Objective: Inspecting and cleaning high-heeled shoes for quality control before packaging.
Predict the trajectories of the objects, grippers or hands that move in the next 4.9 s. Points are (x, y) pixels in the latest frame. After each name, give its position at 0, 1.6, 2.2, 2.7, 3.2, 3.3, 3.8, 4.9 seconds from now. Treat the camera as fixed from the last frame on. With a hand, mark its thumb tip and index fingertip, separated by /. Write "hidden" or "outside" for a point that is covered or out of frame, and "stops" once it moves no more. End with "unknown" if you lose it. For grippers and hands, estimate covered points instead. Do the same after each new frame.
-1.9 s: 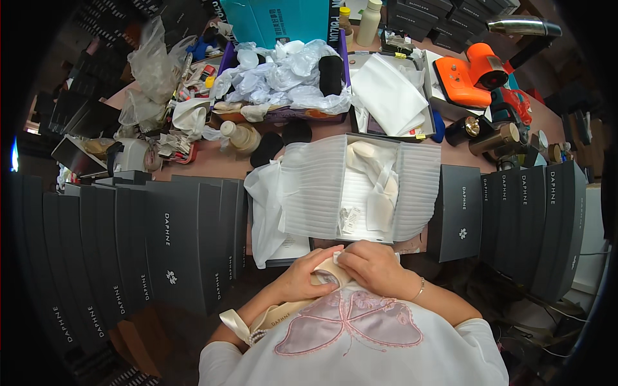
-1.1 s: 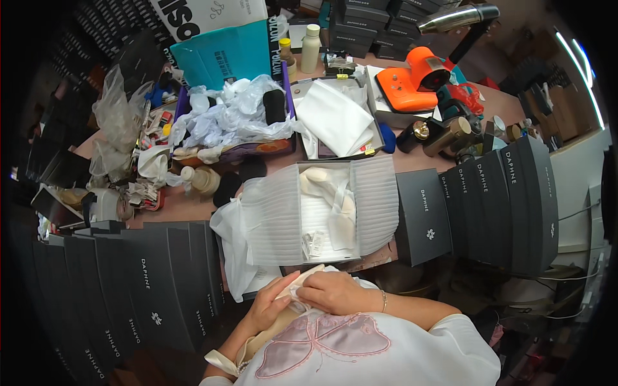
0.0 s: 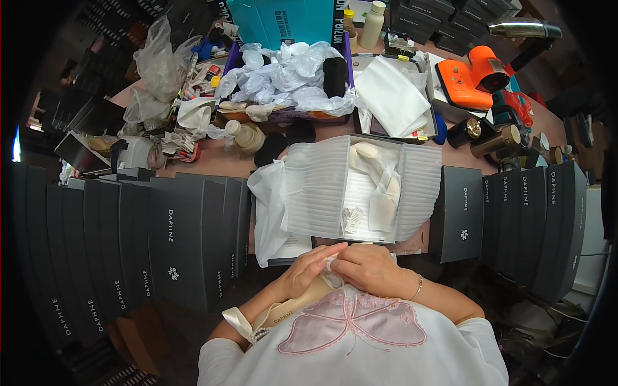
cream satin high-heeled shoe: (303, 296) (303, 289) (304, 291) (301, 296) (287, 190) (294, 193) (306, 209) (311, 282)
small white wiping cloth: (332, 267) (356, 265) (349, 272) (335, 254) (358, 241) (360, 242) (349, 238) (340, 246)
left hand: (324, 260)/(341, 243) (324, 279)/(332, 241) (326, 273)/(327, 239) (330, 274)/(331, 245) (278, 163)/(248, 141) (283, 165)/(251, 142) (303, 186)/(276, 154) (335, 261)/(339, 229)
right hand: (346, 278)/(340, 272) (365, 273)/(364, 266) (357, 282)/(354, 275) (344, 267)/(341, 260) (360, 225)/(360, 218) (360, 226)/(359, 220) (352, 223)/(352, 216) (349, 257)/(345, 249)

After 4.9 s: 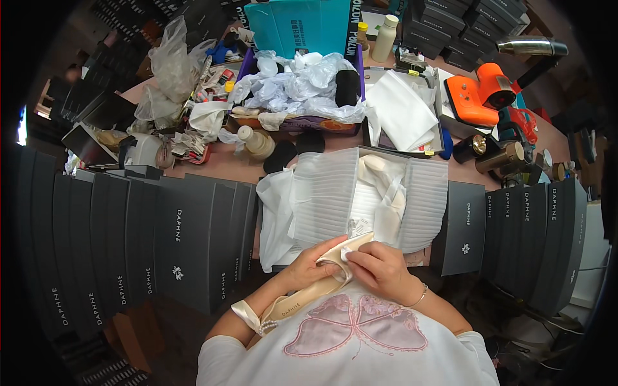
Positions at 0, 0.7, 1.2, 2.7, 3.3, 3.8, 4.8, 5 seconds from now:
cream satin high-heeled shoe: (315, 289) (316, 296) (318, 295) (417, 133) (448, 105) (458, 95) stops
small white wiping cloth: (346, 255) (347, 264) hidden (464, 135) (453, 132) stops
left hand: (339, 269)/(345, 238) (343, 279)/(351, 248) (343, 281)/(351, 249) (420, 110)/(415, 105) (450, 78)/(440, 70) (462, 72)/(454, 64) (460, 67)/(450, 58) (462, 66)/(448, 56)
right hand: (353, 266)/(351, 257) (353, 275)/(352, 269) (358, 282)/(358, 276) (465, 107)/(470, 104) (452, 98)/(458, 94) stops

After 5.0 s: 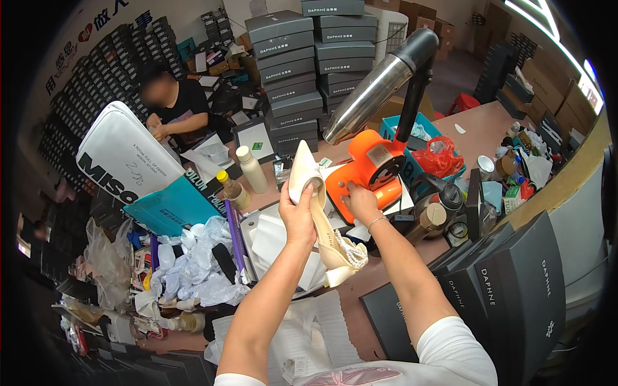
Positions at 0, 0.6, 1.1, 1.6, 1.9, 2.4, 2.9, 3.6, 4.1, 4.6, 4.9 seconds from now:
left hand: (310, 184)/(296, 175) (311, 185)/(295, 174) (312, 187)/(296, 175) (309, 188)/(302, 177) (311, 190)/(308, 178) (305, 190)/(309, 183) unknown

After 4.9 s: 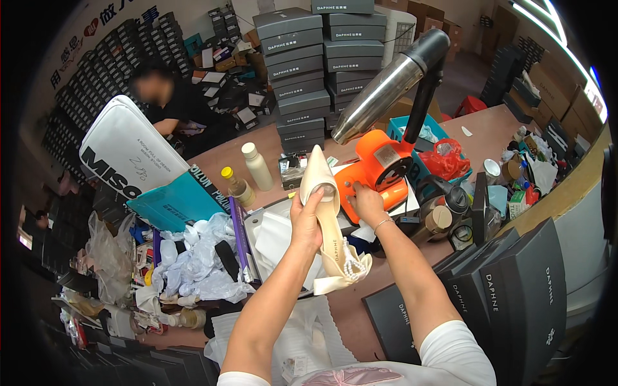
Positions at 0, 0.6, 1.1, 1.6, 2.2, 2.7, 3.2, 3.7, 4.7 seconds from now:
cream satin high-heeled shoe: (327, 220) (243, 372) outside outside outside outside (228, 372) (222, 378) (222, 378)
cream satin high-heeled shoe: hidden (309, 331) (309, 331) (309, 331) (309, 331) (309, 331) (309, 319) (286, 370) (291, 370)
small white wiping cloth: (364, 233) (357, 248) (217, 306) (189, 285) stops
white fabric shoe bag: hidden hidden (310, 349) (310, 349) (310, 349) (310, 349) (323, 341) (292, 365) (196, 351)
left hand: (323, 191)/(316, 182) (242, 336)/(239, 314) (227, 370)/(232, 359) (222, 378)/(224, 364) (275, 385)/(283, 372) (266, 373)/(270, 364) (242, 366)/(232, 354) (272, 358)/(292, 348) (134, 342)/(153, 339)
right hand: (350, 199)/(357, 189) (346, 217)/(346, 206) (207, 298)/(205, 290) (199, 282)/(192, 268) (357, 202)/(367, 185) (348, 202)/(357, 186) (319, 321)/(311, 299) (283, 345)/(280, 342) (329, 378)/(305, 368)

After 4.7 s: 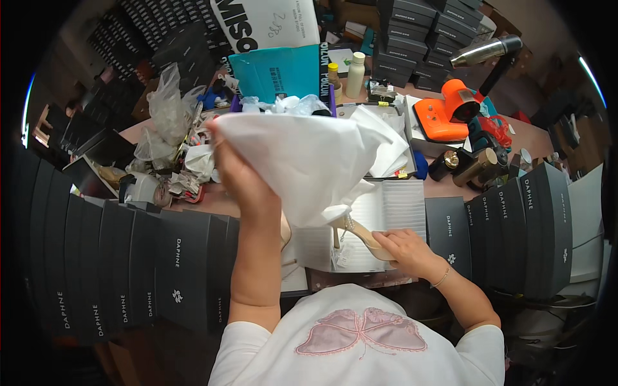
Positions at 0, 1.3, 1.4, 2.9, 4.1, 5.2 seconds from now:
cream satin high-heeled shoe: (361, 234) (338, 267) (335, 266) (321, 255) (318, 265) (316, 263)
white fabric shoe bag: (304, 164) (311, 210) stops
white foam toe insert: hidden hidden hidden (354, 197) (354, 197) (332, 254)
crumpled tissue paper wad: hidden (333, 248) (331, 248) (366, 208) stops
left hand: (232, 134)/(265, 132) (336, 263)/(339, 255) (335, 262)/(337, 255) (297, 254)/(319, 244) (302, 226)/(304, 217) (293, 235)/(319, 234)
right hand: (389, 255)/(376, 234) (343, 252)/(345, 247) (346, 254)/(349, 250) (308, 259)/(313, 247) (303, 291)/(294, 254) (352, 255)/(346, 249)

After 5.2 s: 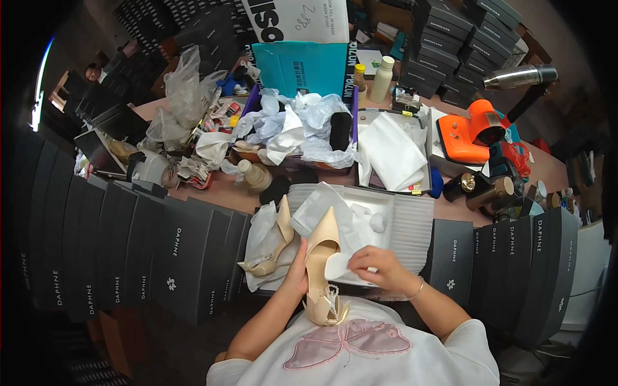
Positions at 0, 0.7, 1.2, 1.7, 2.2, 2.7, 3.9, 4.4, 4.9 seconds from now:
cream satin high-heeled shoe: (278, 246) (278, 246) (278, 246) (278, 246) (278, 246) (293, 225) (392, 273) (387, 270) (385, 271)
cream satin high-heeled shoe: (319, 268) (319, 270) (328, 276) (340, 274) (325, 276) (265, 292) (353, 270) (343, 268) (340, 270)
white foam toe insert: (337, 265) (318, 253) (329, 259) hidden hidden hidden hidden hidden hidden
crumpled tissue paper wad: (378, 222) (374, 212) (356, 233) (336, 254) (316, 254) (261, 271) (362, 254) hidden hidden
left hand: (302, 237)/(328, 239) (313, 254)/(327, 256) (323, 263)/(333, 264) (324, 259)/(334, 255) (318, 272)/(324, 264) (265, 296)/(269, 287) (354, 277)/(358, 276) (345, 275)/(351, 273) (343, 277)/(349, 273)
right hand: (356, 268)/(352, 262) (365, 215)/(362, 206) (363, 234)/(358, 209) (332, 266)/(345, 254) (311, 260)/(316, 224) (288, 247)/(289, 250) (399, 281)/(389, 281) (394, 279)/(384, 275) (391, 278)/(382, 274)

